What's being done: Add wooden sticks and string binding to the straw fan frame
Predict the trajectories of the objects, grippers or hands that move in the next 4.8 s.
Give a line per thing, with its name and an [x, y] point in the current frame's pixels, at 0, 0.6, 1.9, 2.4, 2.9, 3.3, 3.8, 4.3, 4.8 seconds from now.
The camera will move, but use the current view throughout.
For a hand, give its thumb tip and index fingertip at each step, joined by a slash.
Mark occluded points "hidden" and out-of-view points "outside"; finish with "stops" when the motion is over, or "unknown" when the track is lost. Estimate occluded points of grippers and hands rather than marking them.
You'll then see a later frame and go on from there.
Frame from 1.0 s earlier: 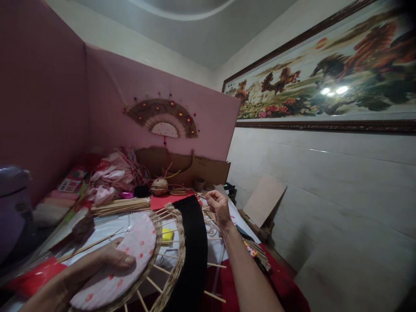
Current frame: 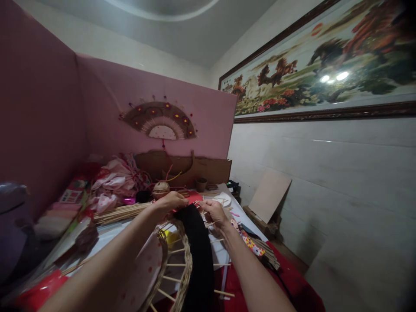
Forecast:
right hand: [199, 201]/[202, 208] [196, 205]/[198, 207] [198, 211]/[197, 211] [198, 213]/[197, 213] [197, 213]/[196, 213] [197, 212]/[198, 212] [197, 212]/[198, 212] [202, 210]/[202, 210] [201, 207]/[202, 209]

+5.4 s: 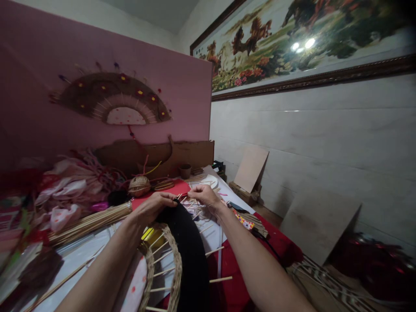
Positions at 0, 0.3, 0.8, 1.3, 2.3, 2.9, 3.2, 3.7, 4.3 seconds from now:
straw fan frame with black yarn band: [166, 263] [167, 263] [167, 263] [167, 264] [162, 258] [160, 254] [157, 254] [153, 255] [155, 258]
black yarn strand: [185, 197] [184, 199] [184, 202] [184, 197] [183, 202] [183, 201] [181, 202] [184, 198] [179, 205]
left hand: [177, 205]/[179, 202] [177, 206]/[179, 201] [177, 205]/[179, 200] [178, 206]/[178, 201] [175, 198]/[174, 201] [173, 196]/[170, 198] [167, 196]/[164, 198] [162, 196]/[160, 197] [160, 197]/[157, 198]
right hand: [187, 193]/[190, 196] [187, 197]/[189, 198] [187, 204]/[188, 203] [187, 194]/[190, 197] [186, 207]/[184, 205] [184, 205]/[184, 204] [183, 207]/[179, 205] [186, 198]/[187, 200] [183, 206]/[182, 206]

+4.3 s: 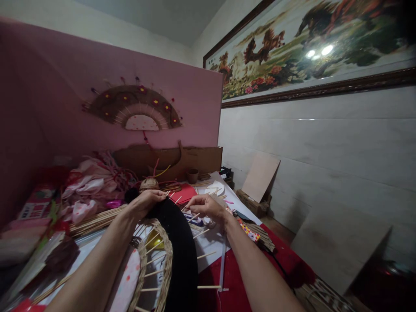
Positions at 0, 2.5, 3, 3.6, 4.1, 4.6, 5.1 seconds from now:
straw fan frame with black yarn band: [159, 258] [138, 299] [150, 277] [170, 243] [174, 197] [175, 219] [175, 228]
black yarn strand: [185, 208] [171, 222] hidden hidden hidden [123, 245] [120, 258]
left hand: [167, 199]/[165, 200] [82, 239]/[80, 236] unknown
right hand: [189, 210]/[187, 210] [176, 226]/[175, 219] outside [153, 289]/[151, 269] [190, 203]/[191, 200] [189, 212]/[188, 210] [191, 217]/[192, 212]

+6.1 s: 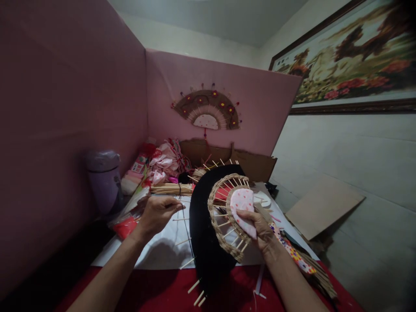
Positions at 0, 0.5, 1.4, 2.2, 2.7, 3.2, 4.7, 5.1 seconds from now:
straw fan frame with black yarn band: [224, 220] [223, 224] [219, 228] [217, 233] [218, 233] [218, 234] [214, 241] [218, 253]
black yarn strand: [185, 222] [184, 221] [176, 213] [175, 220] [177, 220] [179, 211] [175, 203] [174, 211]
left hand: [184, 207]/[185, 208] [179, 203]/[183, 204] [184, 211]/[185, 209] [173, 207]/[178, 205] [177, 207]/[180, 204] [181, 206]/[180, 211] [178, 207]/[179, 204] [173, 198]/[172, 198]

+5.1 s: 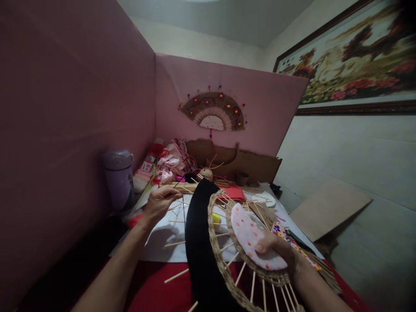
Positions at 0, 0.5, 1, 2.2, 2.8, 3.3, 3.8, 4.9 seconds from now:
straw fan frame with black yarn band: [226, 247] [225, 247] [225, 246] [237, 181] [247, 176] [253, 175] [262, 173] [269, 173]
black yarn ball: [190, 178] [190, 178] [190, 178] [190, 178] [190, 178] [197, 206] [200, 187] [197, 176]
black yarn strand: [184, 208] [187, 222] [184, 193] hidden [212, 216] [213, 214] [188, 184] hidden
left hand: [183, 195]/[182, 196] [189, 205]/[185, 206] [189, 198]/[186, 203] unknown

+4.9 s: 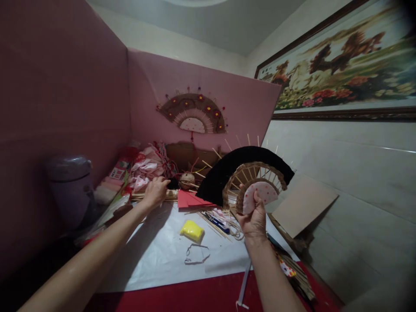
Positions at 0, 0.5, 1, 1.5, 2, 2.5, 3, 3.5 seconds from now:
straw fan frame with black yarn band: [247, 179] [258, 176] [256, 177] [253, 178] [252, 179] [254, 179] [240, 178] [239, 178]
black yarn strand: hidden hidden [173, 164] [180, 155] [177, 138] [175, 146] [176, 229] [164, 222]
left hand: [165, 188]/[171, 182] [176, 177]/[178, 177] [162, 146]/[163, 148] [167, 132]/[170, 141] [173, 111]/[175, 127] [179, 124]/[182, 141] [179, 206]/[181, 196] [165, 199]/[163, 201]
right hand: [254, 193]/[250, 188] [267, 191]/[262, 186] [262, 192]/[258, 187] [260, 193]/[256, 187] [260, 192]/[254, 187] [260, 193]/[257, 187] [245, 194]/[245, 190] [245, 194]/[244, 191]

